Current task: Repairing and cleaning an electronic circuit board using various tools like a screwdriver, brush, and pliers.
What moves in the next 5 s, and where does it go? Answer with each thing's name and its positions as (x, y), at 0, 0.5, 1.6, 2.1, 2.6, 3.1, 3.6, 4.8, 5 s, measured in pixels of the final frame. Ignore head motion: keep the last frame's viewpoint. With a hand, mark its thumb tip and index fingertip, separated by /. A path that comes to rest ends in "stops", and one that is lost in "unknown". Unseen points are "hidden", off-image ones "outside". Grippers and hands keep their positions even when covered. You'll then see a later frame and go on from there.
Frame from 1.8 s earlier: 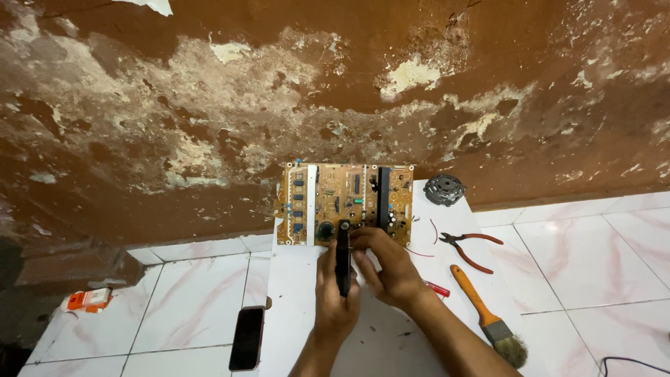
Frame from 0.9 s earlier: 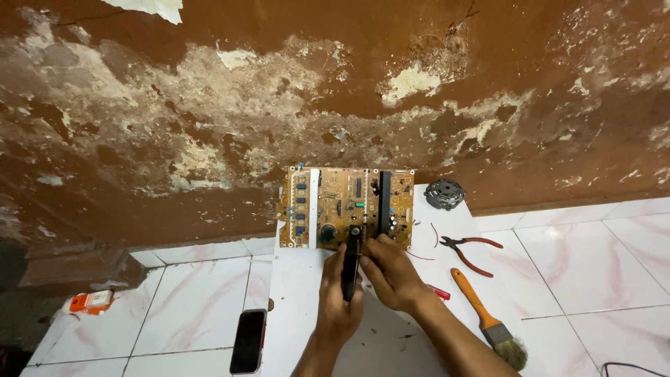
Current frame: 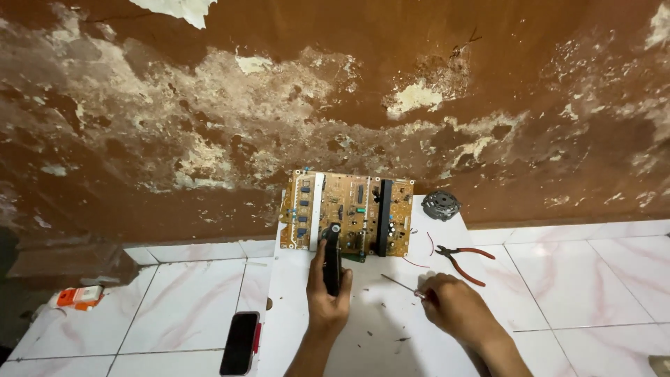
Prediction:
red-handled screwdriver: (418, 293) (389, 259) (387, 264) (393, 261) (393, 256) stops
right hand: (427, 297)/(423, 295) (401, 264)/(392, 252) (396, 269)/(389, 257) (403, 268)/(401, 254) (404, 260)/(403, 260) (405, 256)/(406, 253) (399, 259)/(399, 256) (404, 256)/(400, 259) (405, 254)/(402, 259)

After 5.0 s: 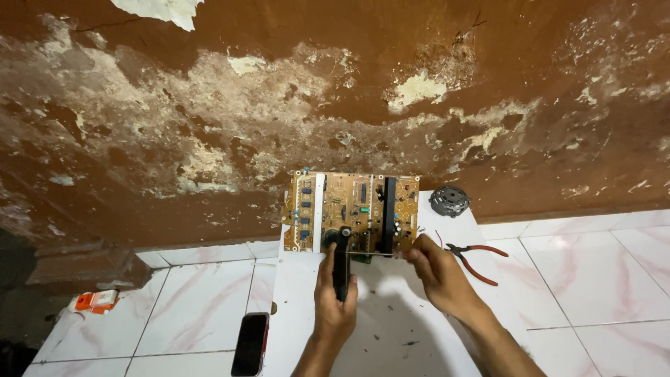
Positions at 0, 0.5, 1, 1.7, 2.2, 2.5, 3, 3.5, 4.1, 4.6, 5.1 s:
black oblong speaker: (341, 264) (340, 263) (323, 269) (339, 279) (345, 283) (348, 284) (348, 285) (349, 286) (349, 286) (351, 286) (328, 275)
red-handled screwdriver: (397, 256) (396, 258) (398, 293) (406, 267) (386, 263) (386, 265) (385, 267) (386, 268) (386, 271) (385, 268) (371, 252)
left hand: (352, 276)/(332, 243) (351, 277)/(330, 244) (327, 268)/(314, 249) (330, 277)/(345, 261) (339, 289)/(344, 253) (344, 291)/(347, 253) (346, 293)/(349, 256) (347, 293)/(354, 259) (347, 294)/(355, 260) (349, 296)/(356, 262) (322, 278)/(308, 244)
right hand: (410, 254)/(407, 259) (405, 257)/(403, 264) (407, 296)/(398, 295) (387, 269)/(384, 267) (360, 257)/(358, 256) (359, 262)/(356, 258) (358, 264)/(356, 263) (358, 263)/(358, 264) (361, 268)/(359, 260) (363, 264)/(362, 264) (376, 259)/(371, 252)

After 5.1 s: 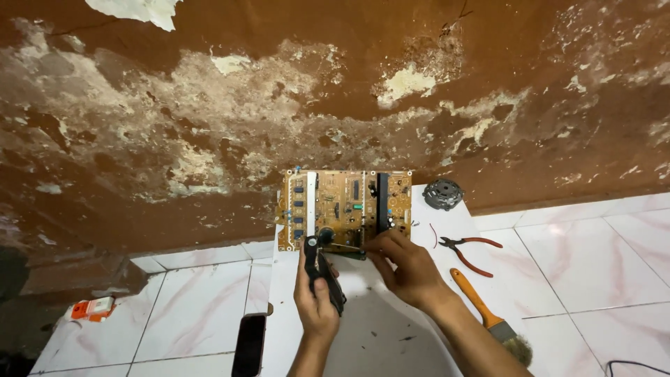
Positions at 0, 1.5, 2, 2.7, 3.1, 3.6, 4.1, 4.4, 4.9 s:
left hand: (317, 277)/(302, 244) (316, 278)/(310, 244) (319, 276)/(314, 246) (317, 275)/(316, 247) (318, 276)/(313, 246) (318, 276)/(315, 246) (316, 276)/(316, 248) (317, 278)/(315, 249) (321, 271)/(298, 242)
right hand: (371, 256)/(366, 249) (379, 247)/(379, 240) (380, 243)/(393, 248) (377, 250)/(387, 247) (379, 249)/(384, 245) (378, 247)/(391, 248) (377, 250)/(386, 250) (375, 252)/(383, 259) (387, 268)/(378, 266)

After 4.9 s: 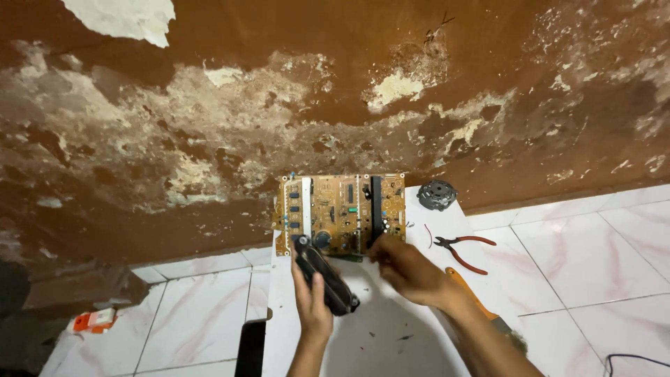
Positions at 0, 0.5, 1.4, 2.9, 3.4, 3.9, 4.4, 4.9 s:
black oblong speaker: (326, 276) (328, 282) (310, 276) stops
red-handled screwdriver: (372, 258) (371, 280) (370, 285) (352, 307) (353, 301) stops
left hand: (317, 275)/(294, 247) (337, 287)/(321, 260) (326, 276)/(268, 255) (308, 273)/(290, 252) stops
right hand: (382, 269)/(374, 268) (355, 288)/(349, 289) (375, 295)/(368, 299) (337, 305)/(332, 305) (334, 307)/(332, 299) (335, 309)/(333, 298) (334, 305)/(338, 304) (337, 304)/(337, 302)

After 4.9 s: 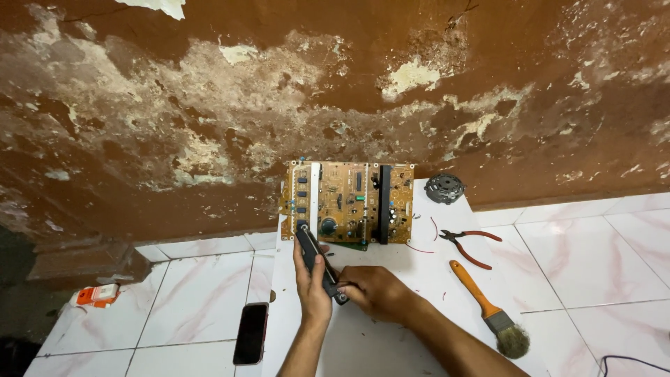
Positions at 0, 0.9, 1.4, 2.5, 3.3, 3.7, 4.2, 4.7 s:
red-handled screwdriver: (355, 285) (364, 264) (373, 261) (371, 263) (371, 264) (374, 268) stops
left hand: (318, 257)/(298, 236) (304, 258)/(293, 239) (304, 258)/(291, 239) (307, 258)/(292, 239) stops
right hand: (342, 289)/(342, 288) (364, 265)/(360, 265) (379, 264)/(366, 256) (373, 259)/(373, 258) (372, 257)/(376, 264) (369, 258)/(373, 270) (372, 267)/(373, 267) (365, 272)/(385, 281)

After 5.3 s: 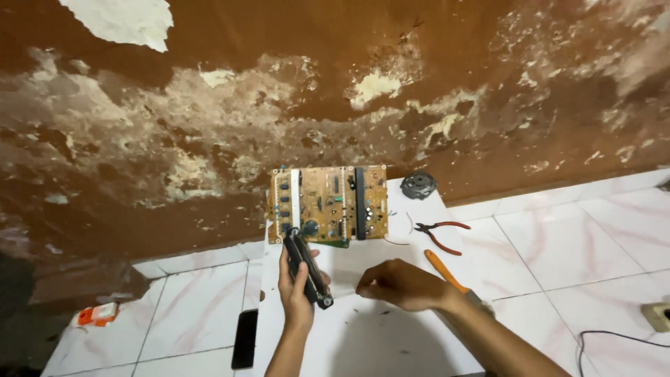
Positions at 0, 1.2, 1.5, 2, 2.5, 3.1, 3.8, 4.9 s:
black oblong speaker: (308, 268) (316, 284) (323, 286) (321, 283) (321, 285) (323, 287) (324, 284) (318, 280)
red-handled screwdriver: (368, 287) (369, 315) (362, 319) (367, 319) (368, 324) (370, 324) (372, 314) (371, 316)
left hand: (302, 264)/(292, 242) (300, 290)/(307, 266) (310, 294)/(309, 269) (311, 295)/(309, 271) (310, 297)/(307, 273) (311, 300)/(308, 274) (314, 295)/(309, 266) (317, 291)/(305, 265)
right hand: (361, 287)/(367, 298) (345, 317)/(347, 316) (344, 324)/(344, 319) (346, 319)/(349, 314) (351, 323)/(348, 316) (348, 324)/(353, 323) (350, 328)/(363, 311) (376, 322)/(367, 315)

